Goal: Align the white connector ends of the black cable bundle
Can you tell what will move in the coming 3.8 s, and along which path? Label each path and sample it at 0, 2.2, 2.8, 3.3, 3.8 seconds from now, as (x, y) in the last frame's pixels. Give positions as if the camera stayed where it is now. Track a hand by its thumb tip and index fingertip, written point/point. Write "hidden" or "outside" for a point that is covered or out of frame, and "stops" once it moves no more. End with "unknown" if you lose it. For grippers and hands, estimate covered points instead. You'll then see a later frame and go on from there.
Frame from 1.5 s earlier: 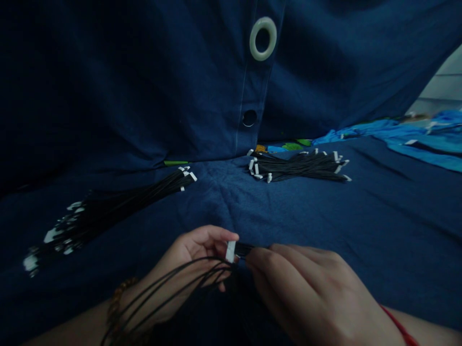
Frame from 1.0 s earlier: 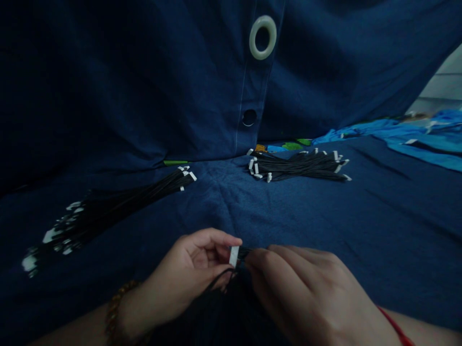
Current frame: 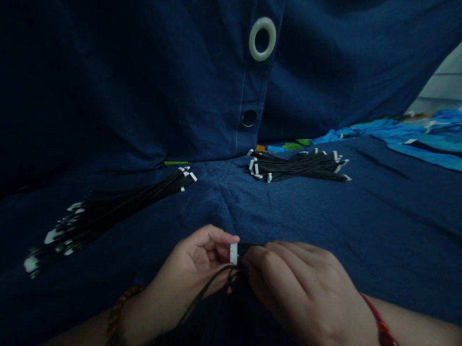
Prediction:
black cable bundle with white connectors: (234, 263) (228, 253) stops
left hand: (240, 270)/(234, 241) (231, 252)/(229, 228) (231, 247)/(228, 227) (232, 247)/(229, 227) (233, 253)/(230, 230)
right hand: (254, 272)/(249, 278) (284, 309)/(274, 331) (251, 288)/(242, 304) (240, 284)/(235, 304) (246, 277)/(242, 293)

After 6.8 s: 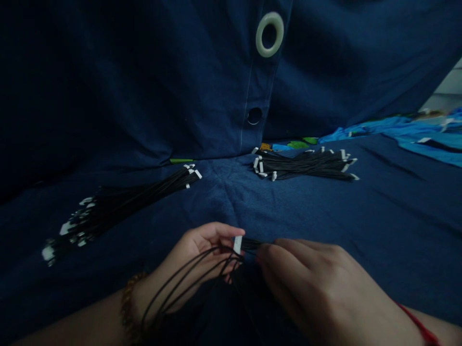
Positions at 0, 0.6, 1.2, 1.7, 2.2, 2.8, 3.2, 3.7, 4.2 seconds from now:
black cable bundle with white connectors: (235, 255) (234, 243) (234, 243) (230, 238) (232, 251) (232, 251) (240, 259) (239, 254) (231, 241)
left hand: (241, 264)/(243, 235) (237, 244)/(233, 223) (239, 244)/(234, 223) unknown
right hand: (267, 268)/(271, 287) (291, 295)/(280, 312) (267, 281)/(262, 295) (389, 130)/(338, 135) (284, 267)/(288, 291) (283, 274)/(290, 297) (277, 273)/(277, 288) (273, 251)/(274, 264) unknown

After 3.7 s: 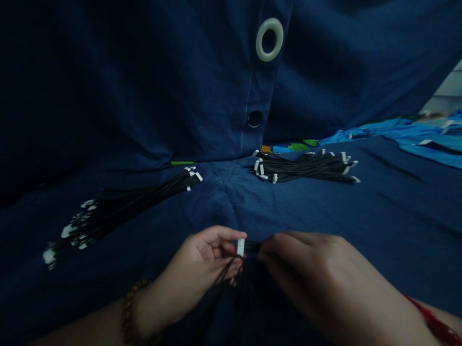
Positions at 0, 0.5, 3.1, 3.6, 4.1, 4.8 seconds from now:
black cable bundle with white connectors: (240, 258) (233, 245) (230, 245) (228, 243) stops
left hand: (245, 260)/(244, 237) (235, 243)/(232, 223) unknown

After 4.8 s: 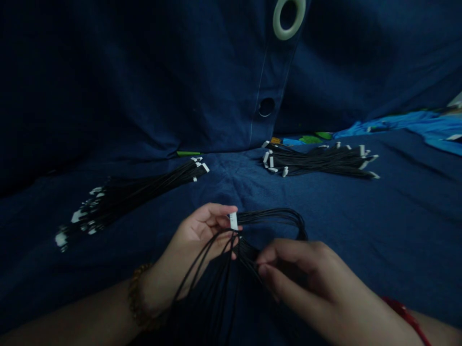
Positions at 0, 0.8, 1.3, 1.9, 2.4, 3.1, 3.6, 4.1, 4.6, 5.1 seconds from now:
black cable bundle with white connectors: (237, 235) (237, 233) (239, 236) (237, 236) (243, 249) (249, 259) (251, 258) (243, 240) (246, 245) (249, 261)
left hand: (243, 236)/(236, 212) (242, 231)/(237, 209) (241, 236)/(238, 211) (241, 234)/(238, 211) (245, 253)/(239, 223) (251, 262)/(246, 235) (258, 260)/(253, 234) (249, 240)/(243, 218) (250, 248)/(244, 222) (253, 263)/(247, 238)
right hand: (261, 267)/(260, 285) (275, 270)/(263, 279) (263, 307)/(222, 286) (453, 117)/(432, 115) (318, 279)/(309, 296) (309, 279)/(303, 302) (298, 272)/(284, 290) (290, 318)/(299, 332) (346, 230)/(342, 234) (316, 283)/(308, 300)

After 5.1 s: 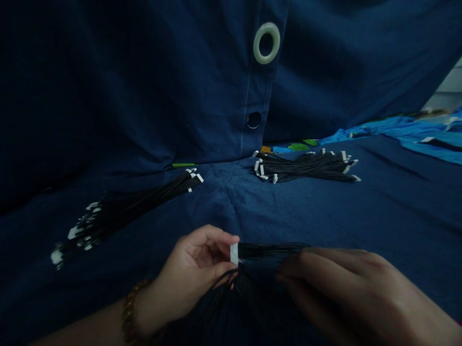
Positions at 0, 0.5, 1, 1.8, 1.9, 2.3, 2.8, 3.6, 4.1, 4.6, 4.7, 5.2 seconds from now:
black cable bundle with white connectors: (236, 265) (238, 264) (239, 264) (244, 265) (244, 267) (249, 272) (246, 274) (250, 277) (240, 254) (232, 248) stops
left hand: (240, 267)/(235, 244) (241, 265)/(237, 242) (243, 266)/(239, 243) (249, 268)/(249, 245) (249, 270)/(248, 246) (247, 284)/(251, 257) (250, 280)/(247, 256) (250, 290)/(253, 263) (244, 258)/(243, 237) (230, 239)/(228, 219) (232, 238)/(227, 218) (233, 245)/(229, 221)
right hand: (294, 281)/(288, 298) (303, 278)/(303, 307) (299, 280)/(298, 304) (269, 277)/(265, 288) (269, 278)/(267, 292) (283, 278)/(275, 298) (294, 285)/(287, 308) (282, 287)/(283, 315) (286, 249)/(280, 256) (296, 316)/(286, 322) (269, 302)/(255, 299) (252, 339)/(245, 337)

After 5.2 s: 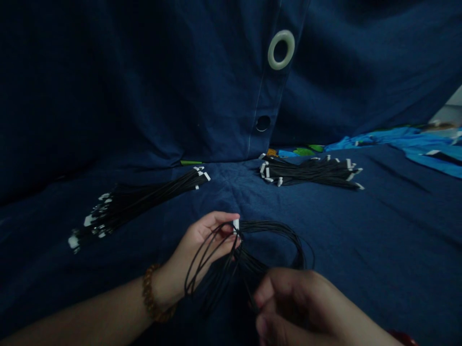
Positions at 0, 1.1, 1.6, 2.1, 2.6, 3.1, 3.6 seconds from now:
left hand: (242, 241)/(238, 218) (247, 246)/(245, 226) (248, 242)/(244, 223) (244, 242)/(241, 222) stops
right hand: (260, 323)/(252, 322) (252, 294)/(254, 305) (252, 273)/(256, 292) (271, 273)/(268, 286) (278, 301)/(269, 298) (265, 300)/(261, 314) (315, 252)/(313, 267)

